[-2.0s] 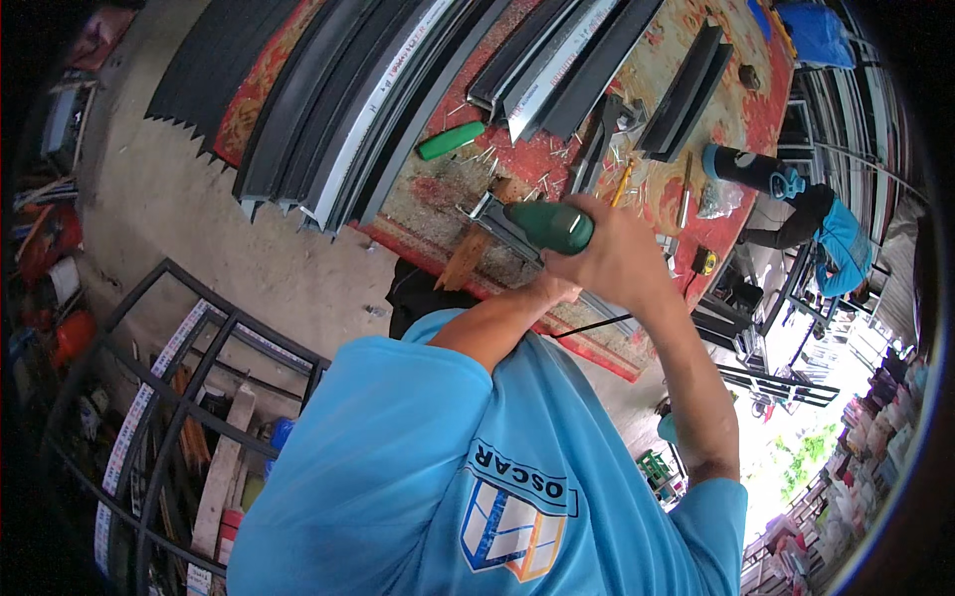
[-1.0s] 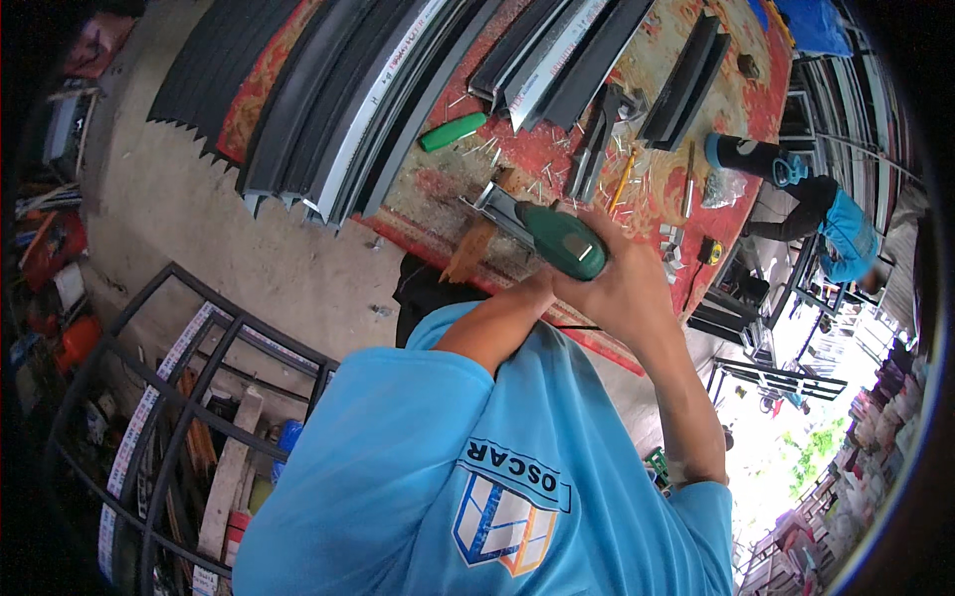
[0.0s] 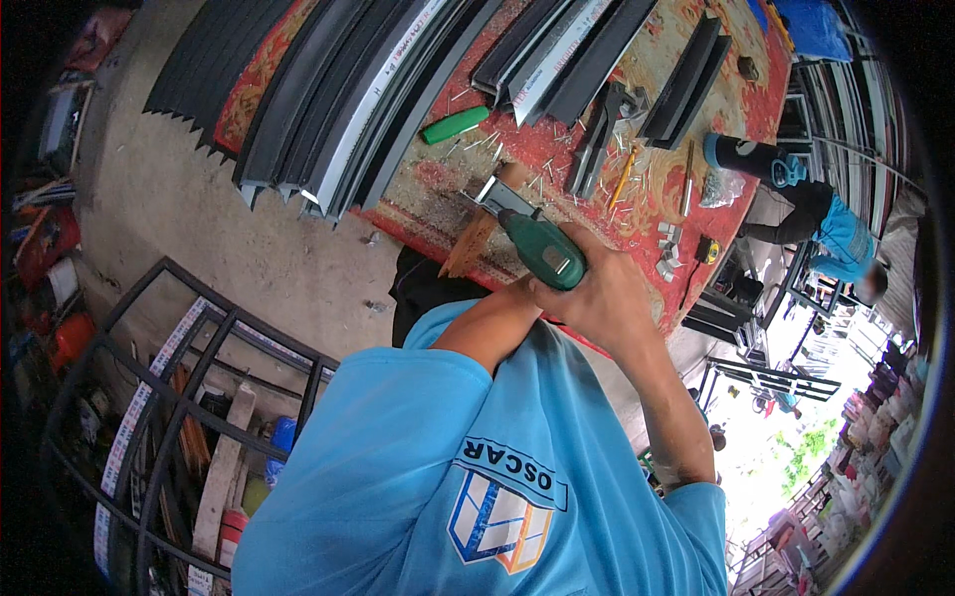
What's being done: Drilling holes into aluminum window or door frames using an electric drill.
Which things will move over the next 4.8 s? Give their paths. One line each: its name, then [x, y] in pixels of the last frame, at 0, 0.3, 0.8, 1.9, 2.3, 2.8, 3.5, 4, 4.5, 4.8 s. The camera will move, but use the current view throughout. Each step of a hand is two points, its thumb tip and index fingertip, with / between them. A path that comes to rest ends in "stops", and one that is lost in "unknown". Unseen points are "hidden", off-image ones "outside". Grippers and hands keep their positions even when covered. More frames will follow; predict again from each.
green electric drill: [546, 250] [547, 251] [547, 238] [612, 262] [706, 395] [656, 361] [649, 342] [649, 332] [637, 347] [625, 355]
gray aluminum frame profile: [516, 204] [517, 204] [510, 205] [567, 254] [614, 262] [738, 127] [719, 109] [739, 139] stops
left hand: [576, 329]/[584, 279] [576, 336]/[581, 287] [574, 343]/[575, 295] [570, 284]/[586, 242] [572, 268]/[581, 228] [658, 83]/[642, 64] [676, 56]/[649, 40] [563, 11]/[550, 19] [506, 18]/outside [492, 35]/[487, 20]
right hand: [544, 287]/[563, 229] [544, 285]/[562, 228] [548, 270]/[563, 220] [603, 300]/[627, 248] [704, 416]/[708, 385] [654, 369]/[651, 357] [649, 349]/[644, 339] [645, 344]/[644, 331] [626, 361]/[634, 346] [613, 362]/[623, 352]

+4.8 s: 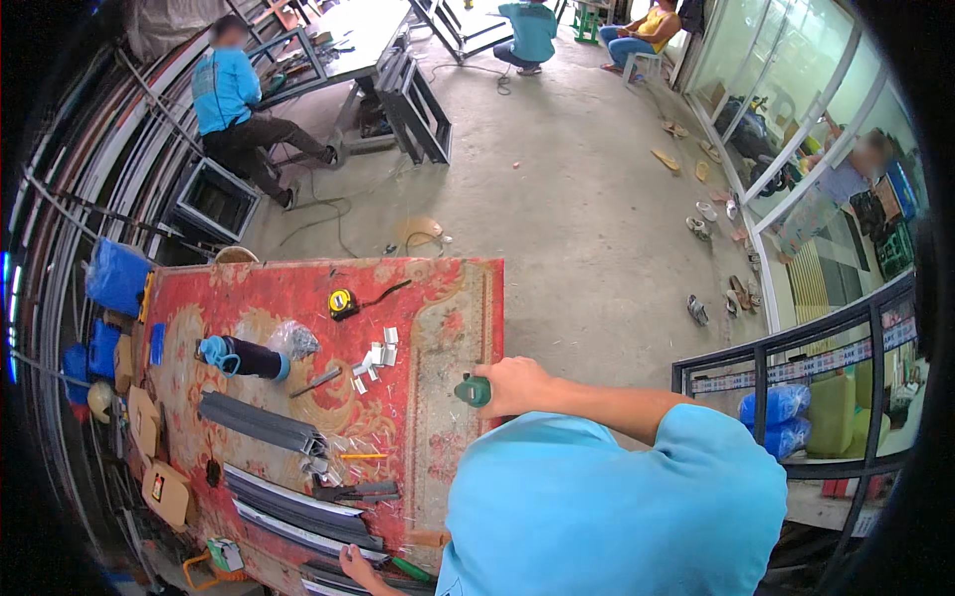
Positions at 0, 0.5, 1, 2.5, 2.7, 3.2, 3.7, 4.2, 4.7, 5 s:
left hand: [351, 545]/[344, 546] [366, 541]/[359, 542] [370, 542]/[362, 544] [379, 541]/[368, 541] [379, 540]/[368, 541] [379, 540]/[368, 541] [380, 541]/[369, 542] [381, 541]/[369, 542] [380, 541]/[369, 541] [360, 544]/[347, 545]

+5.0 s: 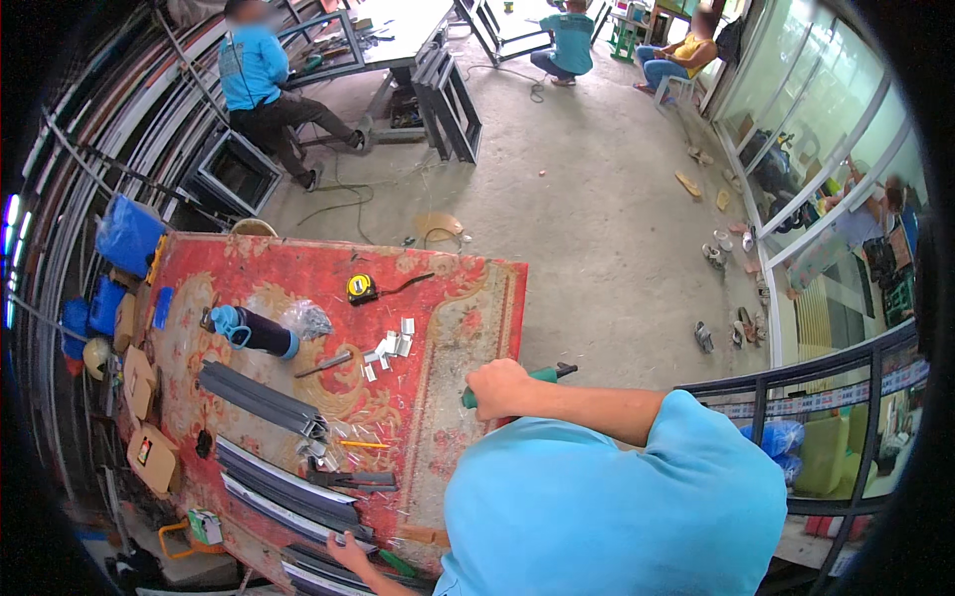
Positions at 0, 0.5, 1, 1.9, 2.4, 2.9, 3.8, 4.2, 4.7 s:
green electric drill: [472, 396] [484, 391] [484, 375] [476, 377] [478, 376] [482, 374] [482, 368] [480, 369] [498, 368]
gray aluminum frame profile: [286, 517] [286, 517] [288, 530] [289, 551] [213, 567] [201, 558] [183, 572] [277, 523] [428, 457]
left hand: [348, 532]/[333, 532] [333, 528]/[322, 539] [330, 523]/[322, 533] [316, 549]/[330, 552] [256, 553]/[251, 559] [208, 533]/[208, 547] [187, 555]/[190, 573] [299, 494]/[249, 496] [457, 430]/[424, 407]
right hand: [487, 408]/[486, 395] [489, 413]/[491, 387] [491, 395]/[484, 357] [487, 392]/[479, 359] [486, 391]/[478, 360] [488, 390]/[482, 358] [490, 380]/[484, 355] [491, 384]/[479, 353] [507, 386]/[494, 351]

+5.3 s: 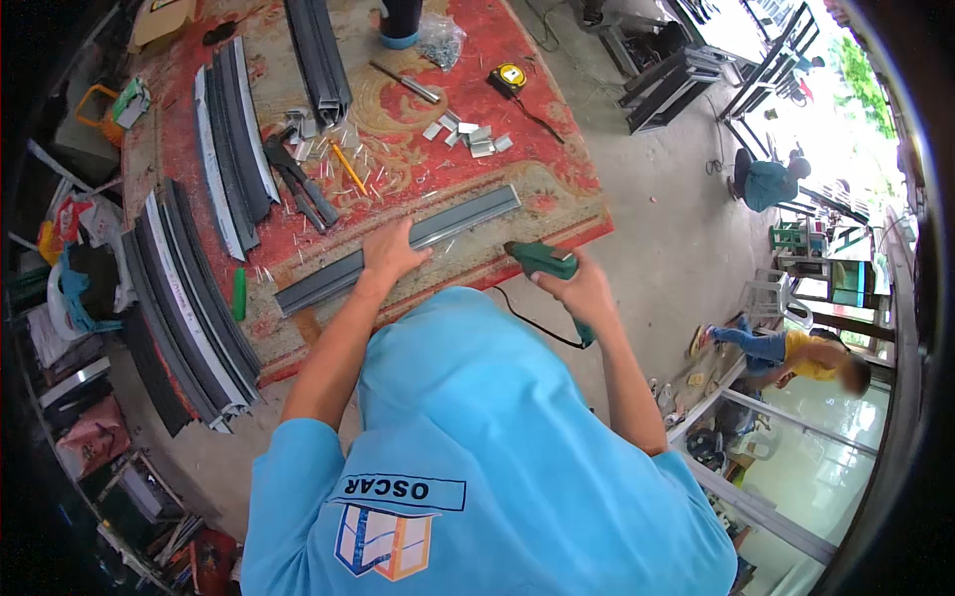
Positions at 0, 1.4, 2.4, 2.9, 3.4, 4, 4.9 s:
green electric drill: [545, 261] [565, 221] [560, 196] [543, 199] [556, 189] [552, 184] [553, 177]
left hand: [427, 251]/[411, 218] [429, 259]/[408, 239] stops
right hand: [536, 280]/[561, 253] [565, 238]/[578, 217] [567, 211]/[576, 191] [553, 218]/[555, 188] [560, 205]/[568, 184] [557, 201]/[566, 178] [559, 186]/[571, 174]

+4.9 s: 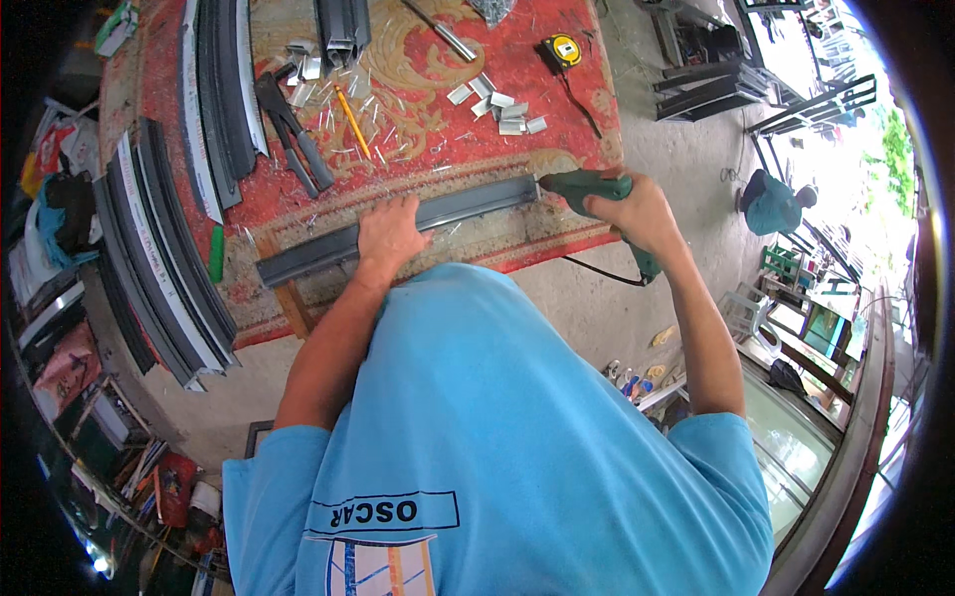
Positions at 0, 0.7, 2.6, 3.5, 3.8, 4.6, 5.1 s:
green electric drill: [586, 188] [573, 180] [288, 287] [284, 290] [270, 304] [269, 302] [262, 287]
gray aluminum frame profile: [400, 225] [399, 225] [410, 214] [415, 214] [421, 207] [416, 210] [413, 209]
left hand: [428, 235]/[411, 206] [428, 233]/[409, 205] [420, 226]/[414, 217] [429, 218]/[424, 207] [427, 213]/[428, 195] [430, 220]/[422, 198] [423, 217]/[416, 196]
right hand: [592, 203]/[605, 186] [578, 205]/[594, 180] [302, 317]/[287, 256] [298, 321]/[285, 260] [285, 332]/[271, 273] [290, 321]/[256, 268] [279, 314]/[261, 264]

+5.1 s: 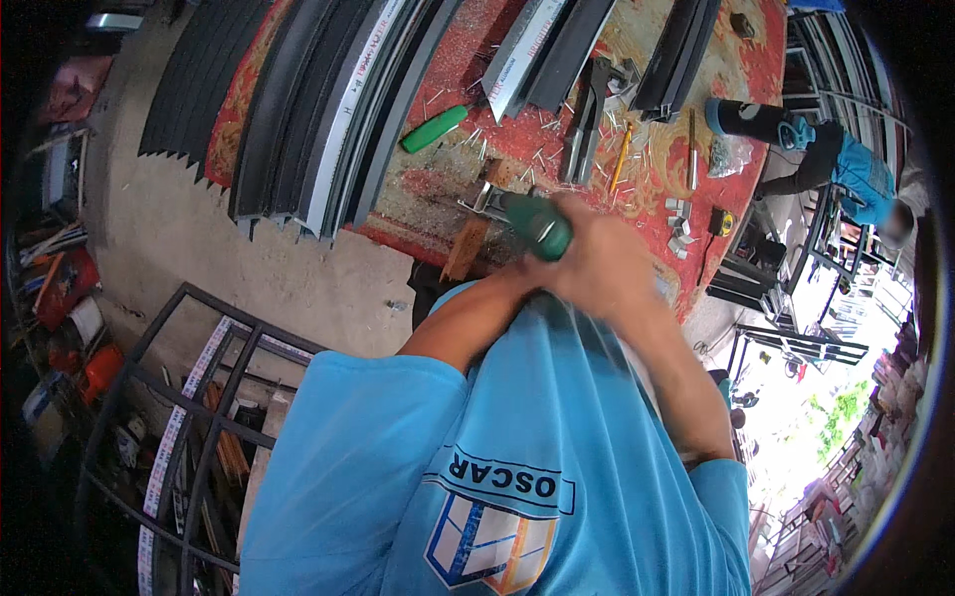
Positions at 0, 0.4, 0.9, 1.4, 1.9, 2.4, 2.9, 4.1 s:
green electric drill: [537, 225] [552, 258] [543, 258] [542, 259] [539, 260] [529, 265] [519, 264] [659, 303]
right hand: [538, 261]/[554, 208] [556, 297]/[569, 235] [549, 299]/[560, 235] [548, 297]/[557, 234] [544, 298]/[557, 239] [537, 300]/[550, 242] [532, 302]/[545, 239] [643, 339]/[670, 286]

